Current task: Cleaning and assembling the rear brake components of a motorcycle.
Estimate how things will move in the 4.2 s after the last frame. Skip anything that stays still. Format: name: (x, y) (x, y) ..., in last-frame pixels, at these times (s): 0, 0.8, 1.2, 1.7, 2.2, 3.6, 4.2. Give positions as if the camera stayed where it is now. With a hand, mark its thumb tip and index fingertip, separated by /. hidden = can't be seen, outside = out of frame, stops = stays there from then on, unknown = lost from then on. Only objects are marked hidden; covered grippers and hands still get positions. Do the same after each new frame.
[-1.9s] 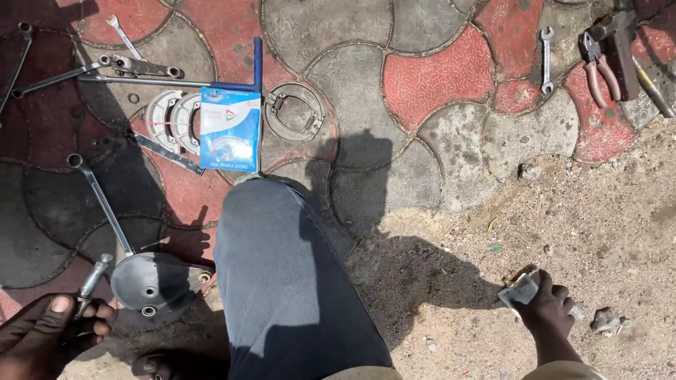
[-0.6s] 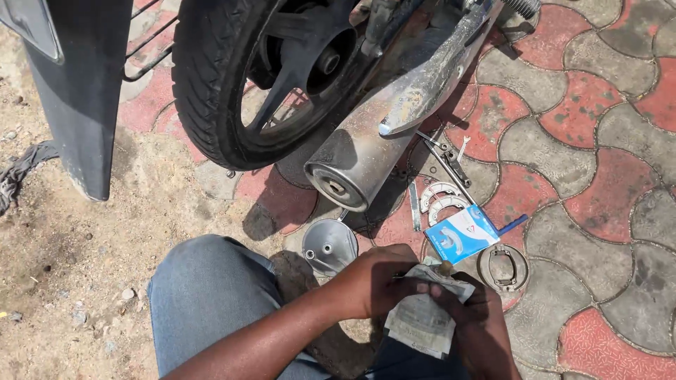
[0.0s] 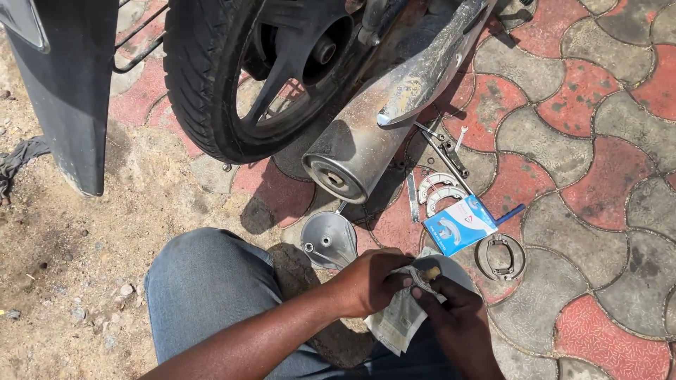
metal brake cam shaft: (402, 272) (425, 250) (435, 240) (508, 146) (372, 283) (401, 301) (419, 217)
plastic grease packet: (407, 311) (404, 313) (420, 301) (460, 308) (504, 316) (501, 300) (515, 310)
left hand: (413, 280)/(414, 266) (411, 280)/(404, 273) (408, 276)/(404, 271) (427, 197)/(437, 192) (415, 253)/(412, 227) (406, 251)/(396, 270) (369, 243)/(367, 266)
right hand: (416, 295)/(418, 292) (425, 291)/(434, 259) (444, 279)/(477, 244) (508, 225)/(541, 218) (433, 268)/(448, 233) (501, 284)/(514, 275) (438, 273)/(439, 263)

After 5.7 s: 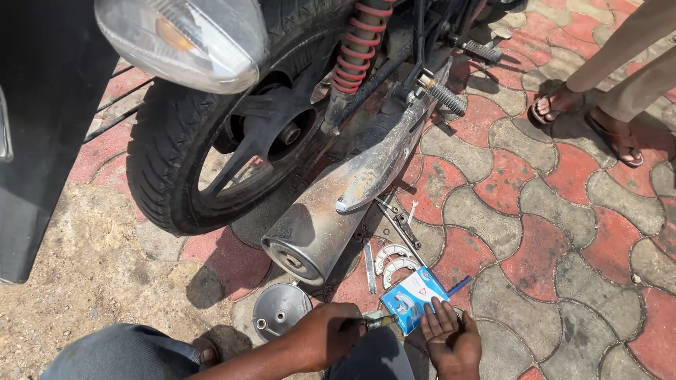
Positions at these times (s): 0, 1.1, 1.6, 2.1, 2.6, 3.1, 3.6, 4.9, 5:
metal brake cam shaft: (404, 277) (381, 295) (385, 301) (380, 281) (389, 326) (383, 323) (383, 324) (385, 327) (385, 332)
left hand: (365, 327)/(360, 336) (371, 310)/(376, 314) (377, 310)/(380, 315) (365, 304)/(377, 309) (373, 333)/(372, 339) (372, 339)/(363, 335) (368, 332)/(362, 323) (357, 350)/(365, 329) (359, 347)/(363, 329)
right hand: (470, 315)/(449, 314) (420, 375)/(415, 344) outside/(378, 356) outside/(378, 358) (392, 348)/(409, 310) (400, 358)/(409, 318) (385, 366)/(394, 330) (410, 347)/(410, 320) (412, 353)/(408, 333)

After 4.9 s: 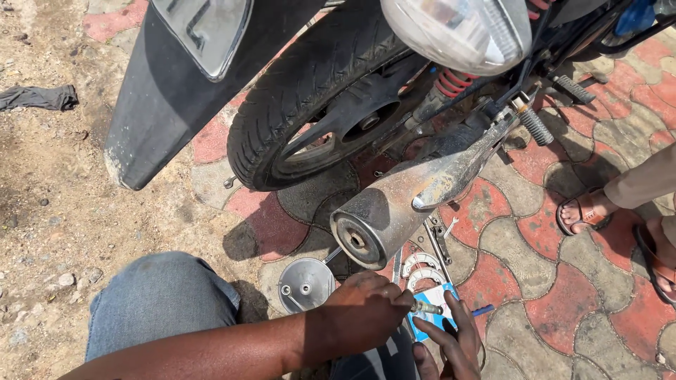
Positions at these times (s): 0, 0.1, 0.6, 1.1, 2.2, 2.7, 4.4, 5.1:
metal brake cam shaft: (425, 307) (423, 312) (433, 314) (411, 298) (415, 300) (417, 302) (416, 297) (387, 339)
left hand: (393, 320)/(404, 304) (395, 319)/(401, 304) (408, 322)/(416, 305) (406, 311)/(403, 316) (407, 307)/(401, 315) (406, 308)/(398, 310) (405, 309)/(397, 306) (374, 293)/(368, 288)
right hand: (435, 334)/(440, 311) (435, 341)/(435, 322) (454, 323)/(459, 303) (470, 299)/(473, 289) (402, 344)/(437, 303) (407, 340)/(428, 302) (420, 331)/(440, 298) (477, 328)/(447, 329)

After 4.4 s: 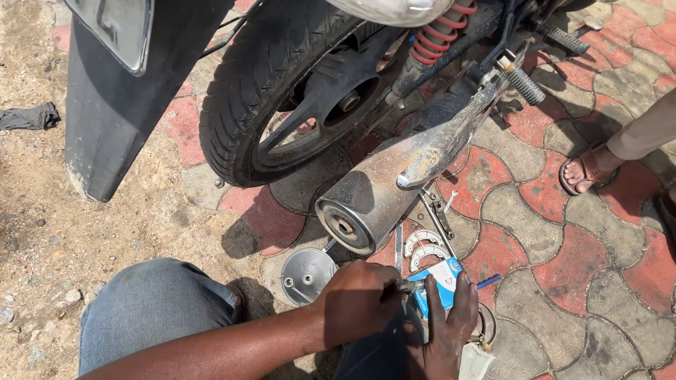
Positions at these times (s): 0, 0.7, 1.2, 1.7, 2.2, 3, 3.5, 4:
metal brake cam shaft: (410, 286) (393, 328) (395, 316) (397, 300) (400, 280) (407, 266) stops
left hand: (399, 299)/(392, 297) (376, 283)/(370, 279) unknown
right hand: (418, 320)/(439, 284) (488, 308)/(458, 311) (529, 252)/(510, 243) (475, 306)/(468, 289) (396, 323)/(427, 283) (394, 307)/(422, 273) (382, 318)/(403, 283) (390, 322)/(411, 288)

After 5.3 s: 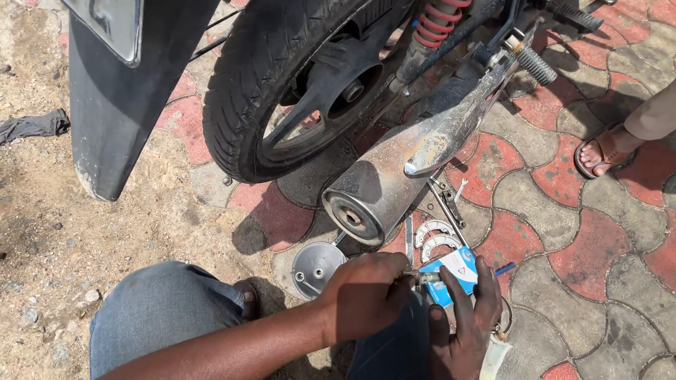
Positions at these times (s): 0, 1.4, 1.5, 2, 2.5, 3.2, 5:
metal brake cam shaft: (425, 277) (430, 277) (430, 279) (430, 279) (416, 253) (351, 322) hidden
left hand: (405, 287)/(394, 286) (414, 300)/(410, 291) (414, 301)/(414, 290) (418, 303)/(416, 290) (398, 271)/(390, 259) (329, 331)/(313, 338) (426, 282)/(429, 276)
right hand: (424, 312)/(441, 276) (474, 299)/(442, 271) (452, 301)/(441, 271) (431, 321)/(456, 280) (429, 310)/(436, 287) (505, 279)/(466, 271) unknown

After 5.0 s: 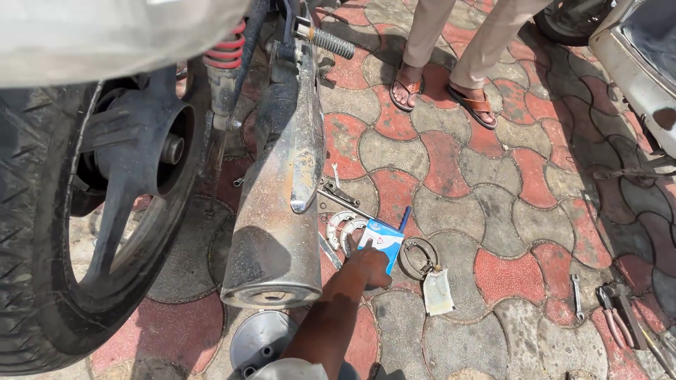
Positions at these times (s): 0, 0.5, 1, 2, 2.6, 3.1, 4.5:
metal brake cam shaft: hidden hidden hidden (238, 255) (308, 269) (374, 283) (354, 297)
round metal brake backing plate: (263, 342) (263, 342) (263, 342) (280, 327) (366, 306) (405, 300) (344, 341)
pale green cloth rag: hidden hidden (372, 336) (196, 327) stops
left hand: (384, 278)/(381, 269) (393, 287)/(388, 278) (349, 291)/(356, 294) (225, 261)/(222, 263) (282, 277)/(280, 264) (352, 287)/(348, 283) (337, 282)/(335, 267)

